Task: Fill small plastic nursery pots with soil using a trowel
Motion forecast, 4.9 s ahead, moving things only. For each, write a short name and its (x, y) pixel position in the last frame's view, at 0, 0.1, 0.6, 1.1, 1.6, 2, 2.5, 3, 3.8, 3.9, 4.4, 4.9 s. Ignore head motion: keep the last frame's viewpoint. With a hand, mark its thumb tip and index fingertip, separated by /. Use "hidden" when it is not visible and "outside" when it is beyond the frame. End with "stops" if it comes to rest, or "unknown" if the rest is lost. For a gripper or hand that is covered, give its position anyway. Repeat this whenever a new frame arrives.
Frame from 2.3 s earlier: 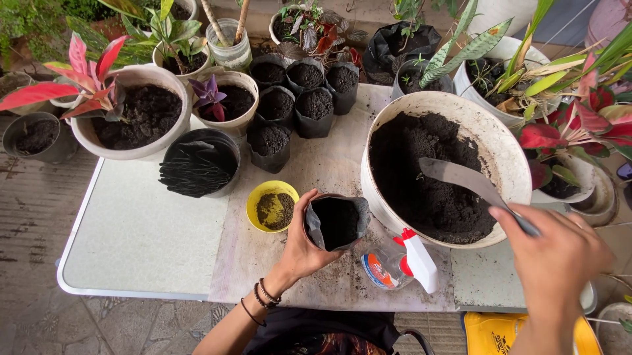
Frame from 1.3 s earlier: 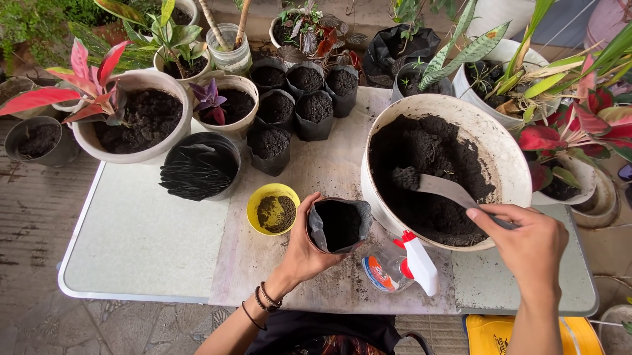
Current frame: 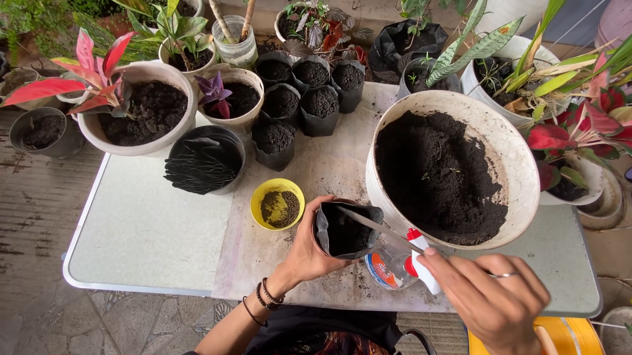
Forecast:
knife-like metal trowel: (391, 234) (398, 232) (397, 243) (393, 265) (395, 256) (400, 242) (391, 251) (408, 238) (454, 205) (459, 202) (476, 203) (416, 232)
right hand: (419, 256)/(427, 253) (435, 257)/(443, 254) (431, 265)/(440, 262) (428, 282)/(435, 277) (446, 275)/(441, 269) (437, 258)/(444, 261) (424, 268)/(429, 267) (449, 266)/(464, 265) (468, 220)/(478, 219) (474, 218)/(483, 217) (500, 227)/(511, 217) (442, 252)/(449, 247)

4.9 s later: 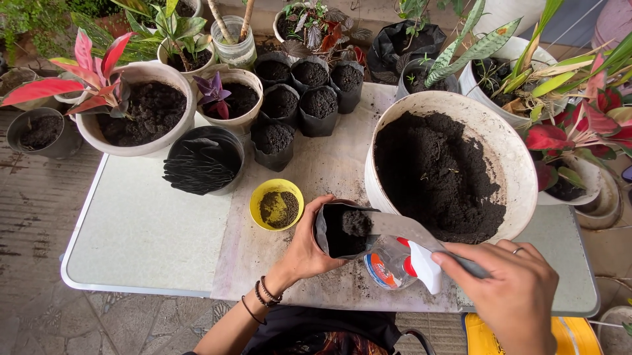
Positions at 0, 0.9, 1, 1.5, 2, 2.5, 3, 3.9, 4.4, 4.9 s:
black plastic nursery bag: (345, 231) (346, 229) (346, 229) (343, 226) (345, 225) (346, 226) (348, 227) (352, 227) stops
knife-like metal trowel: (415, 232) (396, 250) (398, 247) (469, 214) (437, 189) (455, 202) (473, 202) (474, 203) (467, 209) (411, 228)
right hand: (440, 252)/(447, 247) (435, 268)/(433, 268) (451, 269)/(441, 269) (490, 242)/(510, 238) (447, 202)/(453, 203) (473, 221)/(482, 217) (494, 222)/(504, 214) (496, 225)/(505, 217) (493, 233)/(502, 224) (434, 244)/(447, 248)

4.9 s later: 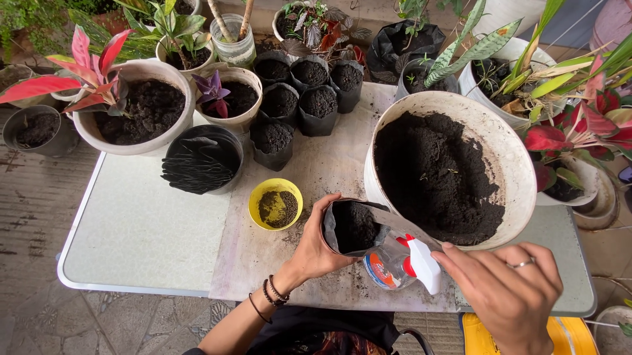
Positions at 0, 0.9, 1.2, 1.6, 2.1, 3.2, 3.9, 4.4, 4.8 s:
knife-like metal trowel: (410, 229) (405, 256) (405, 246) (415, 232) (409, 231) (393, 239) (394, 258) (405, 236) (406, 234)
right hand: (433, 245)/(447, 249) (453, 274)/(455, 269) (437, 263)/(450, 262) (451, 257)/(460, 257) (447, 253)/(451, 252) (427, 255)/(435, 259) (445, 271)/(446, 274) (450, 250)/(458, 252) (447, 245)/(453, 252)

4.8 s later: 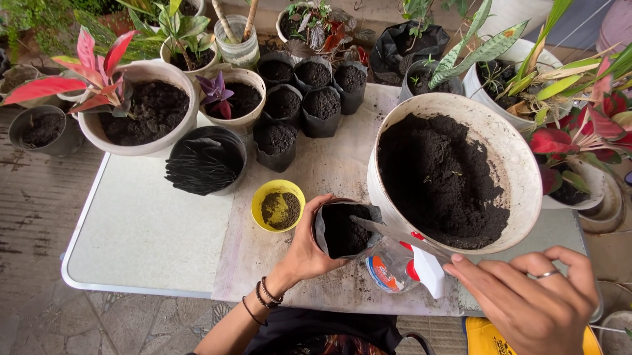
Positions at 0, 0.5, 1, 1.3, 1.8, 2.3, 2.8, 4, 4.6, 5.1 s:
knife-like metal trowel: (409, 239) (403, 250) (473, 211) (445, 192) (448, 206) (468, 206) (471, 219) (402, 257) (400, 258) (405, 249)
left hand: (352, 256)/(331, 196) (356, 256)/(330, 197) (353, 255)/(330, 197) (353, 256)/(336, 207) (356, 257)/(331, 196) (358, 260)/(336, 197) (365, 262)/(341, 199) (358, 263)/(337, 198) stops
right hand: (451, 250)/(457, 257) (445, 263)/(453, 263) (496, 237)/(511, 235) (454, 214)/(461, 204) (464, 225)/(472, 221) (489, 224)/(496, 220) (499, 249)/(509, 236) (442, 273)/(454, 273) (442, 270)/(447, 271) (441, 261)/(450, 260)

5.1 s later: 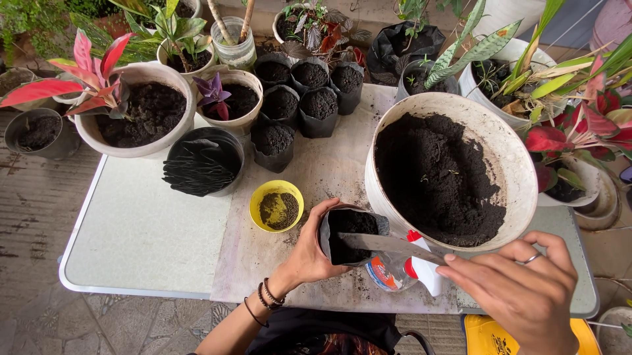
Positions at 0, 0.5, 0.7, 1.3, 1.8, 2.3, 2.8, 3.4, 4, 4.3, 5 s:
black plastic nursery bag: (354, 236) (353, 235) (352, 234) (351, 232) (349, 232) (349, 232) (350, 231) (348, 231) (349, 231) (345, 228) (339, 215)
knife-like metal trowel: (402, 247) (418, 233) (413, 232) (392, 243) (407, 253) (415, 235) (401, 232) (391, 238) (418, 237) (408, 236) (457, 194)
left hand: (355, 266)/(338, 199) (354, 264)/(337, 199) (355, 265)/(337, 199) (357, 263)/(335, 198) (357, 262)/(333, 198) (353, 260)/(333, 198) (356, 259)/(331, 197) (355, 259)/(331, 198) (358, 258)/(331, 197) (359, 252)/(325, 197) (350, 243)/(317, 189)
right hand: (438, 259)/(447, 257) (450, 246)/(465, 251) (453, 245)/(466, 250) (424, 259)/(432, 263) (444, 266)/(456, 266) (454, 255)/(460, 264) (433, 248)/(445, 260) (419, 257)/(433, 266) (460, 256)/(467, 269) (442, 257)/(454, 267) (477, 214)/(490, 211)

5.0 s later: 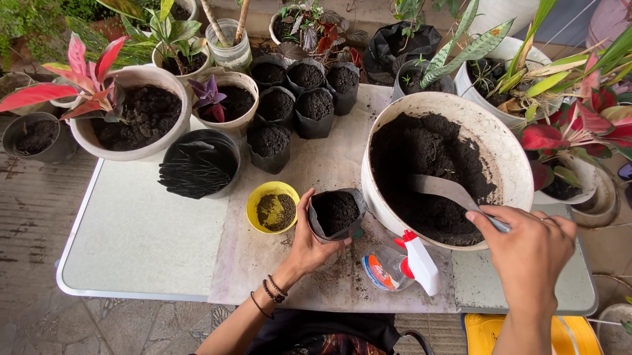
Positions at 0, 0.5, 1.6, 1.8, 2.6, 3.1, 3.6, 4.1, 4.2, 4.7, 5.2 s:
black plastic nursery bag: (337, 215) (335, 219) (344, 229) (344, 227) (351, 216) (351, 221) (348, 221) (343, 222) (343, 222) (338, 218) (340, 215)
knife-like metal trowel: (454, 192) (439, 193) (439, 199) (442, 201) (474, 204) (412, 223) (413, 231) (398, 237) (415, 228) (454, 193) (443, 205)
left hand: (348, 243)/(314, 190) (336, 248)/(320, 195) (347, 258)/(332, 206) (351, 257)/(332, 204) (358, 250)/(335, 196) (365, 254)/(337, 199) (356, 248)/(329, 198) (355, 248)/(325, 198) (354, 250)/(324, 199) (354, 252)/(320, 198) (354, 251)/(319, 195)
right hand: (474, 213)/(487, 209) (452, 212)/(462, 208) (452, 219)/(461, 216) (458, 221)/(466, 217) (498, 227)/(508, 220) (433, 246)/(443, 245) (449, 251)/(462, 259) (433, 253)/(441, 264) (453, 251)/(465, 262) (465, 210)/(474, 209) (459, 224)/(466, 220)

